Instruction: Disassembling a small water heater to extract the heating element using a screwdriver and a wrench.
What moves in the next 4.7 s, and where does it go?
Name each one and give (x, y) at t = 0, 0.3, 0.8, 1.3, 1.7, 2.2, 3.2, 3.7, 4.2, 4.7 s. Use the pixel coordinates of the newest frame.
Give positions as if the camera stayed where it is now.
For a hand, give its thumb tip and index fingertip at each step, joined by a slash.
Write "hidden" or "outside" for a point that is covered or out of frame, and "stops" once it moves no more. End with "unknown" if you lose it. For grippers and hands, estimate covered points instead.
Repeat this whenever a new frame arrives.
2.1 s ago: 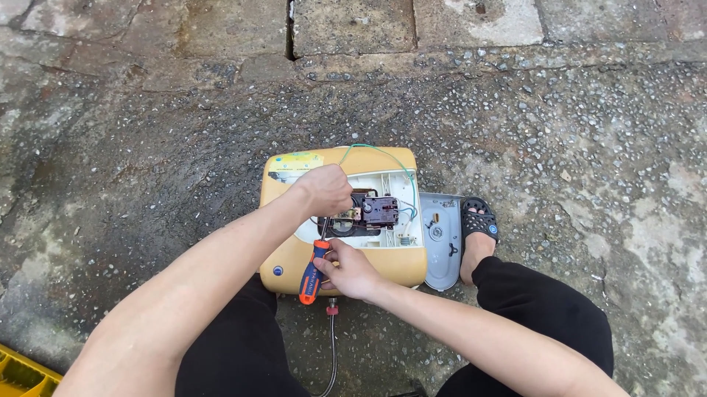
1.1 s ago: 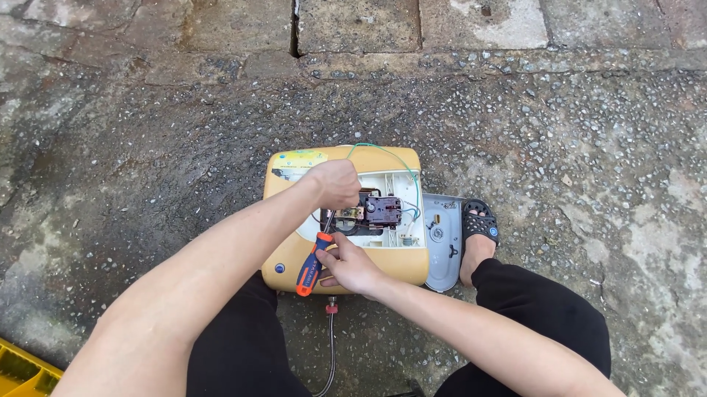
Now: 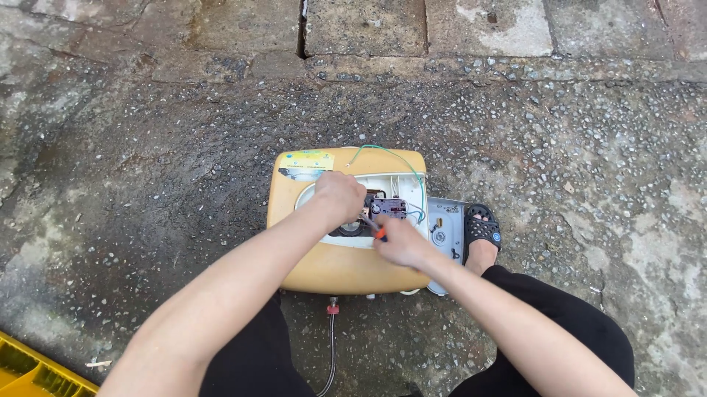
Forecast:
orange and blue screwdriver: (379, 232) (399, 219) (341, 273) (340, 270) (351, 272) (346, 267) (344, 268) (390, 225) (360, 269) (341, 272)
left hand: (353, 199)/(348, 202) (365, 194)/(362, 196) (351, 198)/(339, 202) (351, 195)/(341, 199) (348, 198)/(340, 202) (351, 194)/(341, 198) (348, 194)/(341, 198) (353, 200)/(349, 204) (354, 195)/(343, 200) (350, 196)/(339, 200)
right hand: (375, 242)/(375, 235) (401, 227)/(398, 220) (332, 259)/(339, 250) (332, 253)/(338, 247) (340, 258)/(343, 252) (338, 252)/(340, 247) (335, 252)/(338, 247) (393, 232)/(390, 228) (352, 261)/(356, 248) (337, 261)/(341, 248)

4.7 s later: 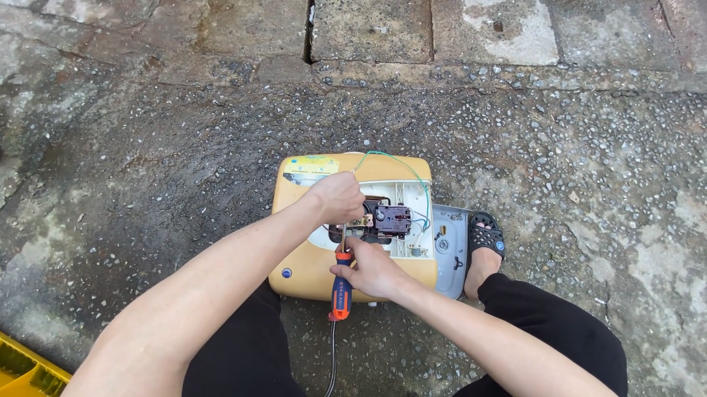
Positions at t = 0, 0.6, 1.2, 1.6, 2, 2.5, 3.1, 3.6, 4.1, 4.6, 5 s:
orange and blue screwdriver: (342, 279) (343, 280) (349, 282) (350, 278) (348, 280) (399, 227) (436, 230) (471, 233) (481, 227) hidden hidden
silver wrench: hidden hidden hidden hidden hidden hidden (381, 208) (434, 156) (450, 149) (398, 171) (400, 172)
left hand: (352, 202)/(341, 206) (351, 201)/(343, 204) (353, 209)/(343, 212) (350, 203)/(344, 205) (350, 204)/(341, 207) (358, 207)/(354, 211) (368, 208)/(367, 203) (351, 222)/(361, 222) (349, 219)/(347, 219) stops
right hand: (338, 268)/(342, 254) (339, 267)/(342, 254) (343, 271)/(345, 258) (343, 266)/(344, 253) (341, 268)/(341, 255) (405, 235)/(394, 227) (377, 213)/(376, 210) (439, 156)/(431, 157) (462, 145)/(450, 148) (394, 177)/(391, 178) (396, 177)/(395, 178)

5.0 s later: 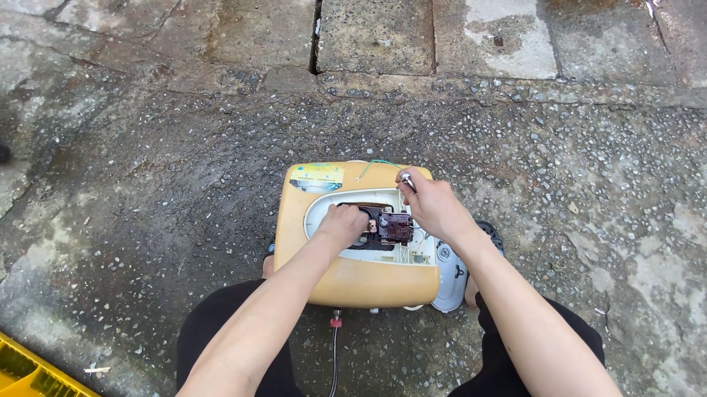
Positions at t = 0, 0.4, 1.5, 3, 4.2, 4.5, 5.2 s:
silver wrench: (407, 180) (418, 180) (412, 183) (305, 192) (314, 190) stops
left hand: (357, 223)/(356, 227) (354, 225)/(354, 229) (354, 222)/(356, 219) (289, 173)/(310, 183) (295, 170)/(318, 180) stops
right hand: (404, 185)/(402, 186) (415, 185)/(413, 187) (413, 191)/(411, 193) (367, 222)/(372, 226) (369, 227)/(374, 225) (366, 226)/(370, 227) (364, 217)/(369, 228)

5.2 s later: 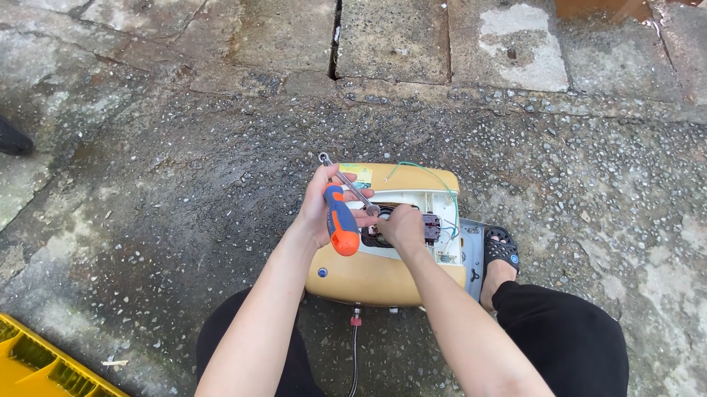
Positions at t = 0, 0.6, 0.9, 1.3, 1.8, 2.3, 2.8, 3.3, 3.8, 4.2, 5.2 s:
orange and blue screwdriver: (339, 216) (338, 213) (340, 214) (335, 214) (341, 214) (358, 220) (392, 312) (468, 294) stops
brass-colored metal bracket: (374, 229) (374, 229) (385, 228) (386, 229) (477, 181) (435, 205) (443, 234) (432, 231) (433, 233) (433, 232) (449, 239)
left hand: (336, 162)/(355, 176) (334, 159)/(352, 173) (335, 160)/(354, 173) (331, 159)/(352, 172) (333, 157)/(353, 170) (347, 164)/(364, 177) (395, 211)/(401, 236) (407, 218)/(422, 234) (407, 216)/(421, 236) (406, 217)/(417, 240) (424, 231)/(427, 256)
right hand: (387, 217)/(391, 227) (422, 195)/(429, 203) (397, 237)/(389, 223) (392, 231)/(393, 220) (470, 174)/(466, 178) (437, 214)/(432, 196) (434, 246)/(424, 222) (450, 231)/(419, 216) (458, 219)/(432, 219) (470, 219)/(461, 218) (457, 250)/(451, 239)

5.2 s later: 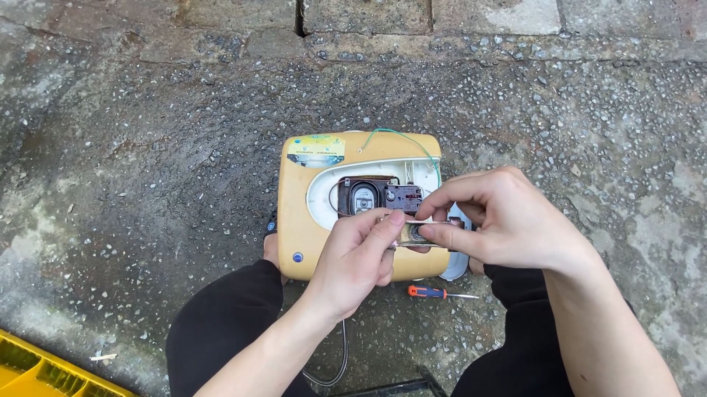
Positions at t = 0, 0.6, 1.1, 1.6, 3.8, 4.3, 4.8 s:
brass-colored metal bracket: (419, 232) (418, 228) (417, 228) (413, 225) (345, 166) (330, 165) (341, 159)
left hand: (395, 217)/(399, 245) (386, 211)/(399, 233) (388, 212)/(408, 226) (384, 209)/(408, 220) (311, 151)/(333, 168) (296, 150)/(318, 168) (310, 147)/(333, 163)
right hand: (432, 236)/(426, 223) (499, 189)/(456, 181) (492, 193)/(450, 193) (462, 213)/(455, 191) unknown

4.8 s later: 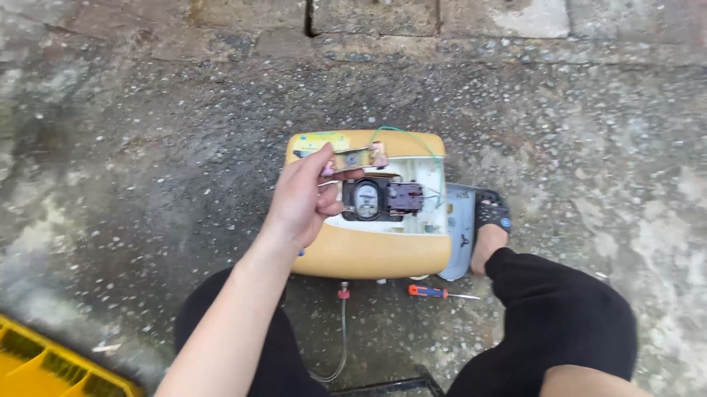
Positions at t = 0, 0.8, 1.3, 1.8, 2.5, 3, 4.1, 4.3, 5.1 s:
brass-colored metal bracket: (353, 159) (375, 192) (374, 188) (374, 189) (366, 195) (370, 202) (339, 170) (339, 169) (345, 175)
left hand: (325, 146)/(346, 162) (369, 192)/(367, 198) (371, 189)/(364, 192) (363, 191)/(364, 178) (363, 198)/(361, 179) (364, 186)/(368, 174) (328, 170)/(330, 155) (328, 171)/(330, 157) (336, 176)/(336, 162)

